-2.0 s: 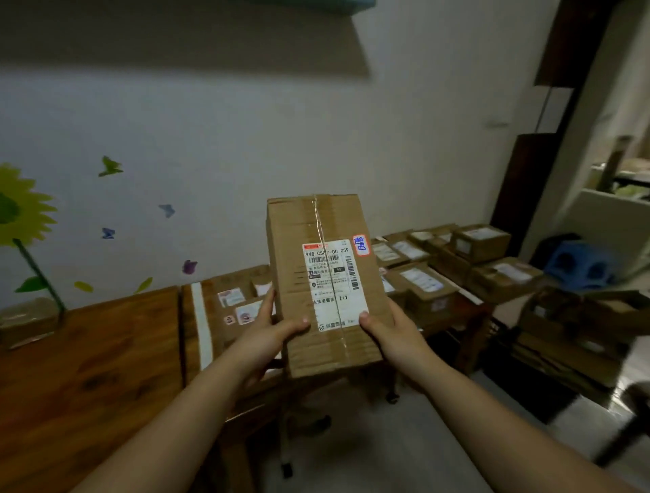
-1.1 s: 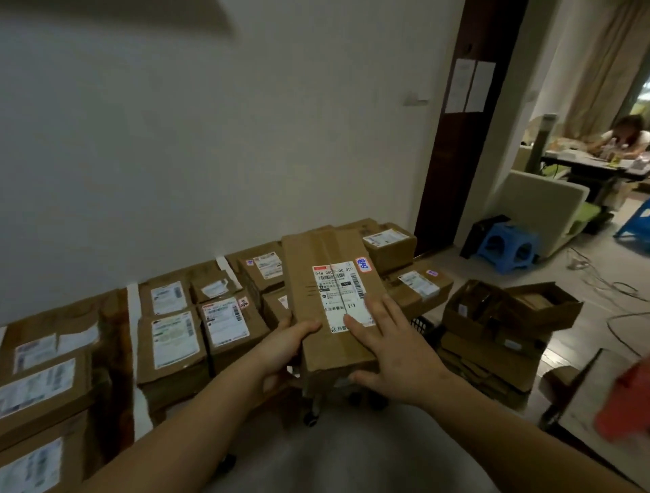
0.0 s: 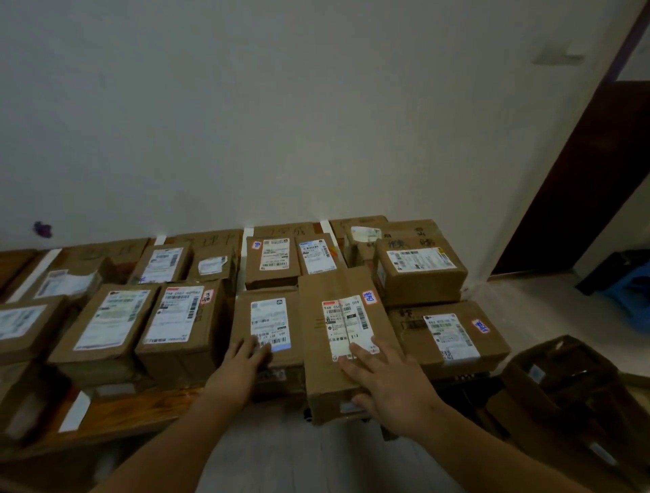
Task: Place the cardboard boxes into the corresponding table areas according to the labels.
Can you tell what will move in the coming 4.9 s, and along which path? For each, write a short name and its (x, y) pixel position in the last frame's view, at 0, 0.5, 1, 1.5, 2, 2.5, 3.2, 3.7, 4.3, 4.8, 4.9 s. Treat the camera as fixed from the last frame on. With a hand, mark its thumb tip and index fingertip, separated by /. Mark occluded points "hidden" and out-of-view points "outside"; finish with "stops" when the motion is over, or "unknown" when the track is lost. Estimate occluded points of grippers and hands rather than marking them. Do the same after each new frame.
left hand: (252, 377)/(268, 333) (252, 370)/(266, 335) (252, 365)/(265, 332) (262, 372)/(267, 332) (126, 368)/(120, 317) outside outside outside outside outside outside
right hand: (349, 392)/(337, 351) (347, 393)/(333, 359) (350, 384)/(331, 359) (348, 389)/(330, 353) (246, 362)/(255, 312) outside/(11, 324) outside outside outside outside outside

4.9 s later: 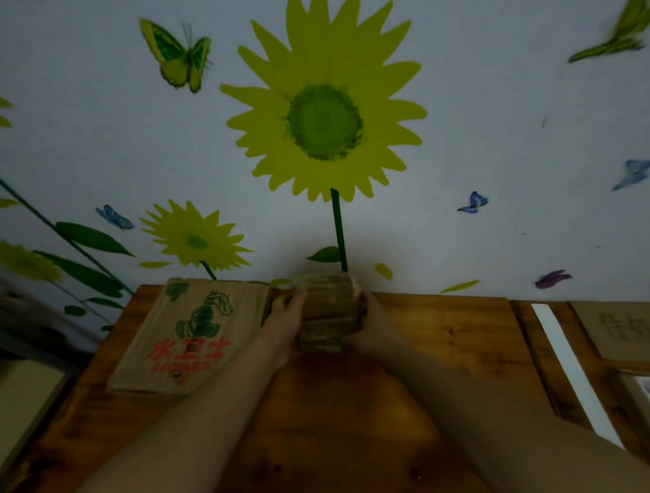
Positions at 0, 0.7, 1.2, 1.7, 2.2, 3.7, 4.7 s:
small tape-wrapped parcel: (328, 311) (330, 333) outside hidden hidden outside outside
left hand: (308, 283)/(302, 293) (190, 448)/(195, 403) unknown
right hand: (324, 339)/(349, 297) outside/(423, 438) unknown

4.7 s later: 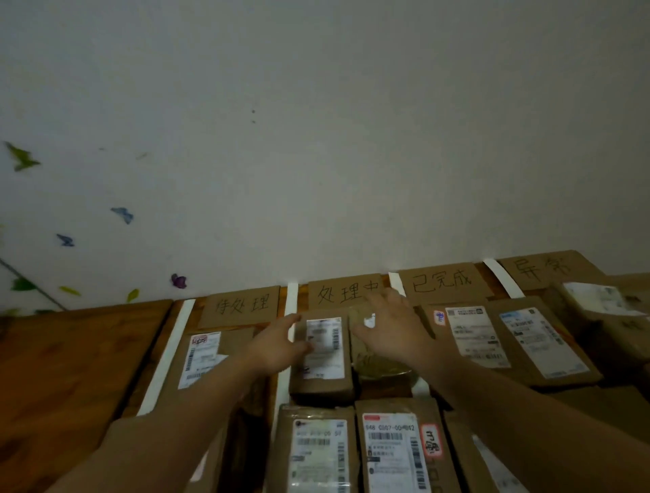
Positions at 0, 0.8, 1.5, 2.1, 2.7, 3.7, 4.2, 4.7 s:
small tape-wrapped parcel: (380, 351) hidden hidden hidden hidden hidden (382, 336) (382, 336)
left hand: (314, 339)/(307, 311) outside outside outside outside outside outside outside
right hand: (350, 322)/(362, 289) outside outside outside outside outside outside outside

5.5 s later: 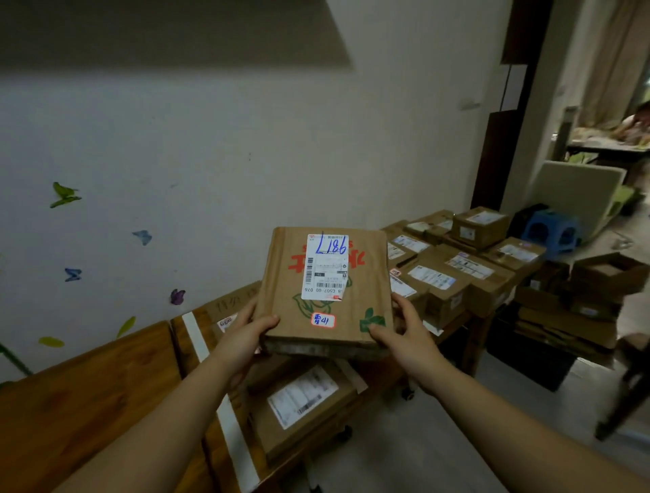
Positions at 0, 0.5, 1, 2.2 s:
square cardboard box with red and green print: (325, 290) (388, 258) (453, 262) (490, 248)
left hand: (278, 314)/(267, 294) (345, 262)/(328, 264) (418, 257)/(389, 258) (477, 259)/(451, 253)
right hand: (370, 324)/(387, 290) (420, 260)/(437, 248) (497, 246)/(499, 247) (512, 245)/(508, 235)

